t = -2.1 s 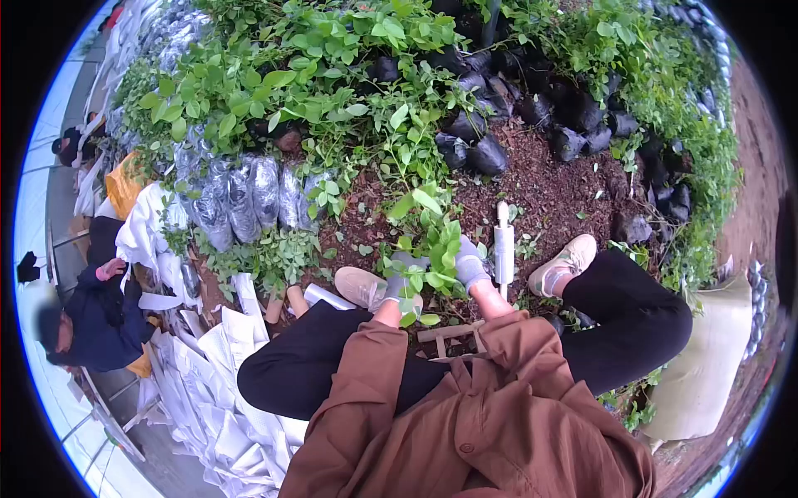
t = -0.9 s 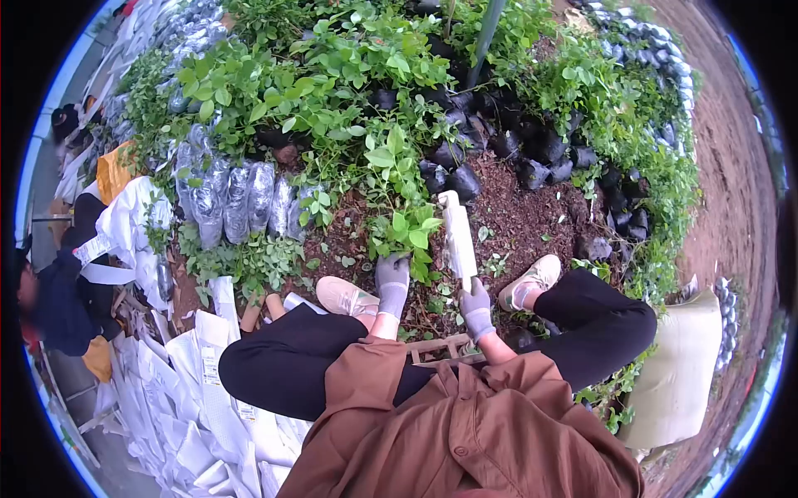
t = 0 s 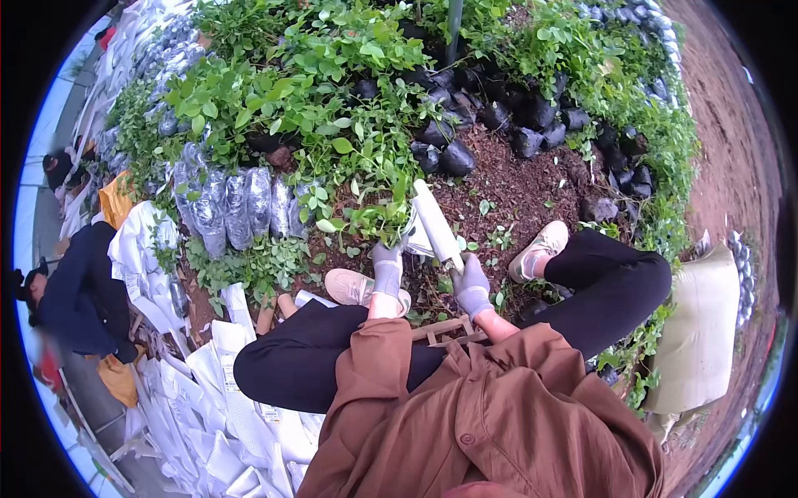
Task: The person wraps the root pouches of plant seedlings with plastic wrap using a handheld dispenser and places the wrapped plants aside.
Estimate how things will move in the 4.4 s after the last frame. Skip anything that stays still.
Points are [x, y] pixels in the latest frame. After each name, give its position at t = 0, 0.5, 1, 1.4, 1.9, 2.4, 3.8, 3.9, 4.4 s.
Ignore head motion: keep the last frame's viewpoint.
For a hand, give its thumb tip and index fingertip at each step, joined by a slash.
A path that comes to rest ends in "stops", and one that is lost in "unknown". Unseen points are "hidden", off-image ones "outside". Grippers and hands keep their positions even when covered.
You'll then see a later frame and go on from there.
plastic wrap roll on white pipe dispenser: [435, 227] [434, 227] [435, 228] [439, 215] [414, 140] [456, 196] [395, 271] [386, 296] [397, 235]
leafy seedling bunch in black root pouches: [407, 237] [406, 229] [409, 239] [412, 232] [390, 181] [323, 224] [370, 261] [356, 234] [379, 318]
left hand: [406, 235]/[400, 230] [412, 236]/[394, 232] [396, 239]/[394, 235] [399, 230]/[397, 223] [341, 195]/[365, 164] [281, 261]/[275, 246] [298, 257]/[324, 218] [299, 229]/[315, 216] [337, 311]/[343, 270]
right hand: [453, 269]/[463, 256] [443, 261]/[452, 255] [444, 260]/[452, 257] [456, 245]/[466, 240] [475, 202]/[477, 182] [543, 267]/[586, 221] [453, 287]/[444, 237] [463, 305]/[441, 269] [432, 291]/[412, 271]

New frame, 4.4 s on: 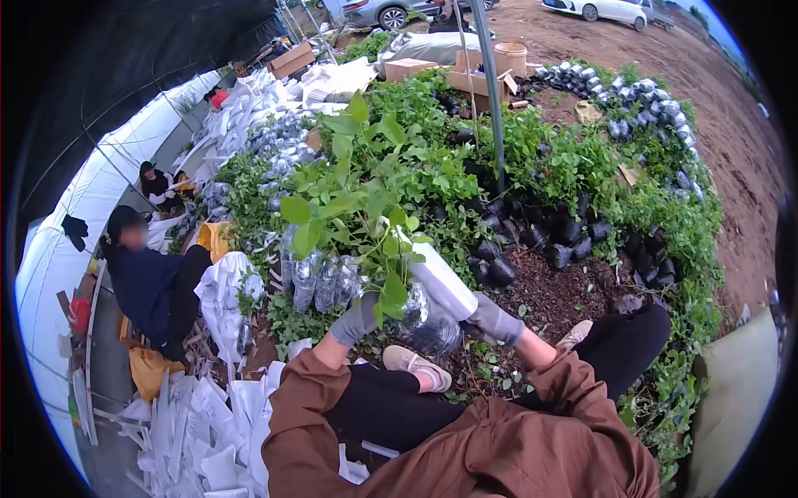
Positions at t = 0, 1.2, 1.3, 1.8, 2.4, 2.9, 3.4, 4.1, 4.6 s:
plastic wrap roll on white pipe dispenser: [441, 281] [436, 320] [451, 299] [468, 285] [442, 290] [468, 286] [438, 297] [473, 283] [461, 288]
leafy seedling bunch in black root pouches: [421, 321] [446, 300] [453, 322] [448, 323] [438, 324] [439, 321] [432, 322] [441, 303] [439, 311]
left hand: [398, 308]/[407, 287] [427, 322]/[443, 307] [424, 317]/[438, 301] [420, 317]/[452, 304] [423, 303]/[426, 297] [421, 319]/[433, 302] [425, 307]/[426, 296] [431, 302]/[419, 293] [441, 307]/[435, 301]
right hand: [458, 313]/[448, 306] [479, 327]/[467, 301] [483, 316]/[479, 286] [474, 313]/[472, 312] [462, 312]/[467, 292] [473, 318]/[472, 319] [452, 323]/[455, 303] [479, 316]/[479, 302] [472, 322]/[475, 288]

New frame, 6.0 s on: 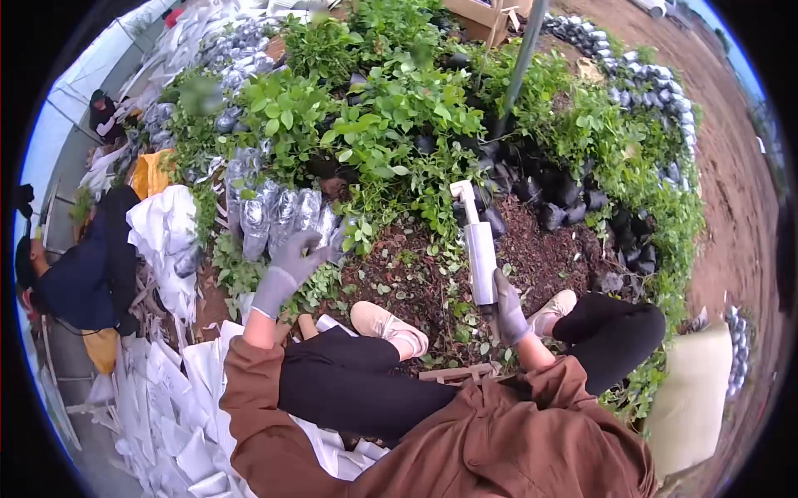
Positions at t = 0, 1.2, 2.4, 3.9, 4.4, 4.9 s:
plastic wrap roll on white pipe dispenser: [481, 263] [520, 296] [530, 288] [527, 298] stops
small seedling in black root pouch: [493, 223] [497, 218] [494, 289] [476, 298] [440, 285] [446, 281]
long-stemmed seedling in black root pouch: [463, 216] [463, 216] [462, 216] [439, 304] [422, 298] [423, 296]
left hand: [328, 250]/[317, 237] [500, 223]/[486, 207] [469, 219]/[471, 221] [446, 299]/[443, 300] [426, 291]/[423, 286] [442, 296]/[430, 284]
right hand: [502, 269]/[484, 288] [499, 312]/[508, 318] [510, 287]/[504, 287] [493, 289]/[495, 284] [452, 275]/[453, 269] [462, 275]/[458, 272]

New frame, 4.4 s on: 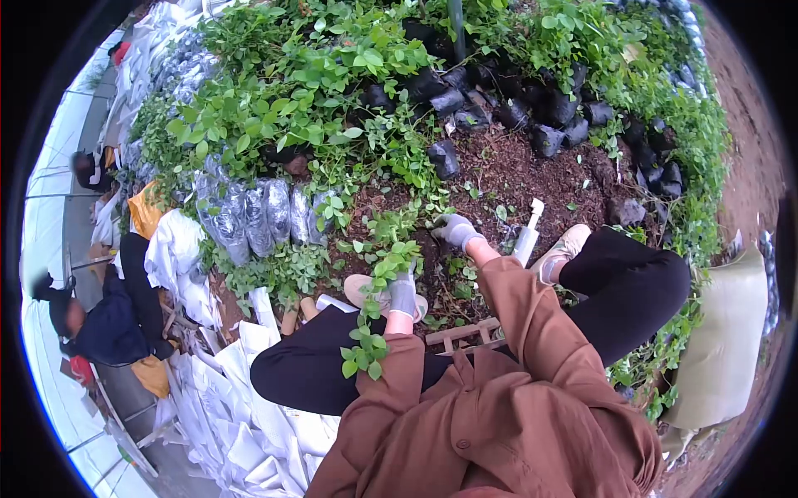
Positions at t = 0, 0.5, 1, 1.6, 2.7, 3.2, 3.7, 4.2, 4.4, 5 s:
plastic wrap roll on white pipe dispenser: [524, 245] [524, 245] [521, 254] [502, 212] [456, 226] [445, 227] [455, 227] [463, 200] [448, 165] [330, 410]
small seedling in black root pouch: [426, 244] [430, 239] [434, 239] [434, 239] [439, 233] [436, 236] [443, 247] [432, 224] [409, 204] [314, 220]
long-stemmed seedling in black root pouch: [404, 265] [411, 258] [421, 246] [409, 248] [421, 247] [421, 244] [429, 252] [420, 229] [393, 215] [280, 249]
left hand: [405, 258]/[404, 252] [430, 255]/[417, 243] [420, 260]/[402, 250] [421, 250]/[411, 255] [425, 243]/[426, 242] [427, 229]/[422, 242] [437, 243]/[439, 240] [409, 232]/[415, 226] [376, 229]/[386, 207] [274, 254]/[274, 231]
right hand: [433, 233]/[436, 225] [443, 233]/[439, 229] [501, 288]/[505, 294] [489, 267]/[489, 268] [473, 268]/[484, 264] [469, 275]/[478, 270] [469, 272]/[475, 272] [487, 233]/[495, 204] [479, 196]/[481, 168] [459, 347]/[440, 304]

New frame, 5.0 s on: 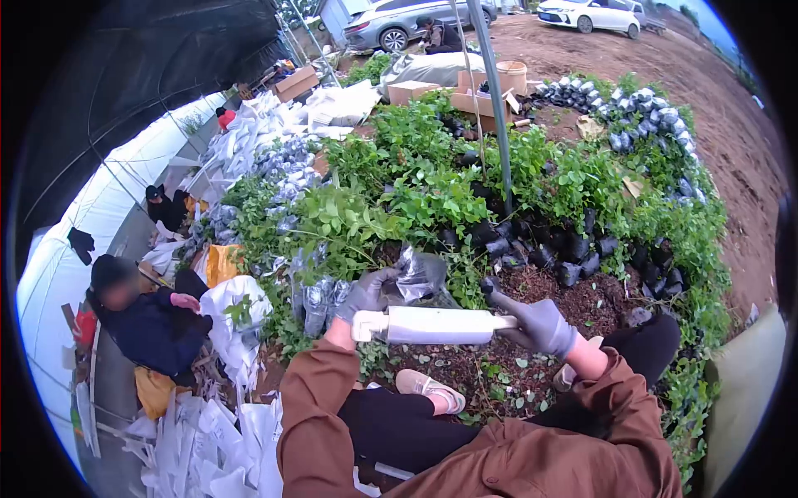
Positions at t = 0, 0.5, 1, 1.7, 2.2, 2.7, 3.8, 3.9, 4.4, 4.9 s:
plastic wrap roll on white pipe dispenser: [439, 326] [403, 294] [504, 270] [419, 382] [455, 290] [509, 267] [468, 288] [465, 297] [463, 308] [490, 304]
small seedling in black root pouch: [421, 276] [467, 323] [435, 336] [427, 314] [458, 358] [475, 320] [456, 347] [463, 354] [457, 345] [471, 352]
long-stemmed seedling in black root pouch: [407, 276] [439, 312] [412, 328] [409, 312] [438, 336] [463, 303] [436, 329] [442, 332] [441, 325] [460, 322]
left hand: [399, 282]/[404, 268] [420, 328]/[428, 309] [407, 349]/[413, 327] [400, 320]/[405, 313] [415, 354]/[432, 335] [441, 311]/[431, 290] [413, 347]/[432, 326] [416, 352]/[442, 331] [458, 338]/[445, 327] [440, 346]/[458, 327]
right hand: [505, 333]/[497, 295] [487, 330]/[481, 309] [528, 303]/[543, 266] [490, 377]/[473, 347] [481, 341]/[473, 340] [496, 338]/[493, 318] [482, 320]/[485, 296] [477, 326]/[478, 308] [473, 336]/[477, 315] [485, 336]/[484, 329]

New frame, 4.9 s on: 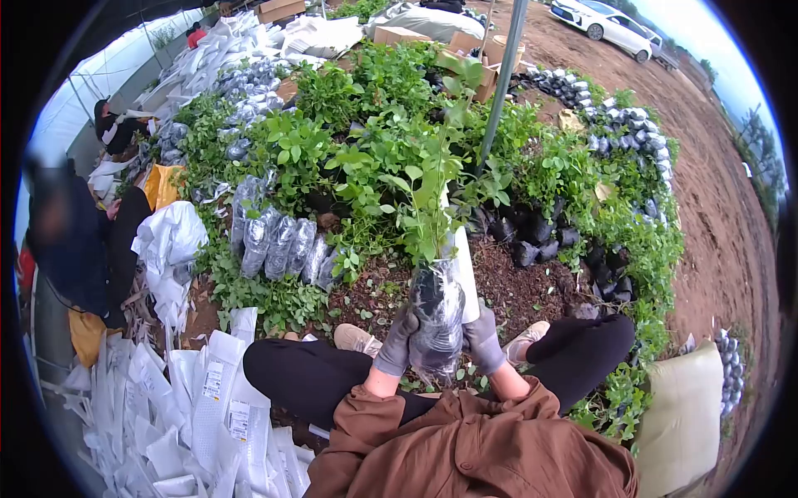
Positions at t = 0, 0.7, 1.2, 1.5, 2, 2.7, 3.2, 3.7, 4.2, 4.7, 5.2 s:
plastic wrap roll on white pipe dispenser: [465, 274] [443, 277] [453, 266] [416, 280] [434, 274] [474, 246] [457, 277] [458, 277] [491, 288] [479, 296] [460, 296]
small seedling in black root pouch: [438, 324] [416, 300] [422, 310] [403, 324] [413, 305] [377, 309] hidden hidden hidden hidden hidden
long-stemmed seedling in black root pouch: [436, 290] [411, 279] [418, 279] [387, 297] [403, 286] [384, 297] hidden hidden hidden hidden hidden
left hand: [413, 316]/[431, 294] [431, 293]/[396, 278] [399, 282]/[398, 272] [388, 310]/[383, 293] [428, 308]/[400, 287] [387, 340]/[360, 287] [191, 273]/[166, 255] [428, 289]/[420, 290] [485, 318]/[479, 315] [450, 303]/[455, 305] [424, 296]/[431, 295]
right hand: [455, 308]/[454, 299] [449, 309]/[450, 297] [456, 304]/[453, 310] [447, 320]/[431, 303] [434, 304]/[441, 280] [470, 268]/[481, 266] [463, 293]/[465, 295] [479, 292]/[455, 300] [506, 307]/[488, 314] [498, 309]/[480, 322] [495, 311]/[470, 320]

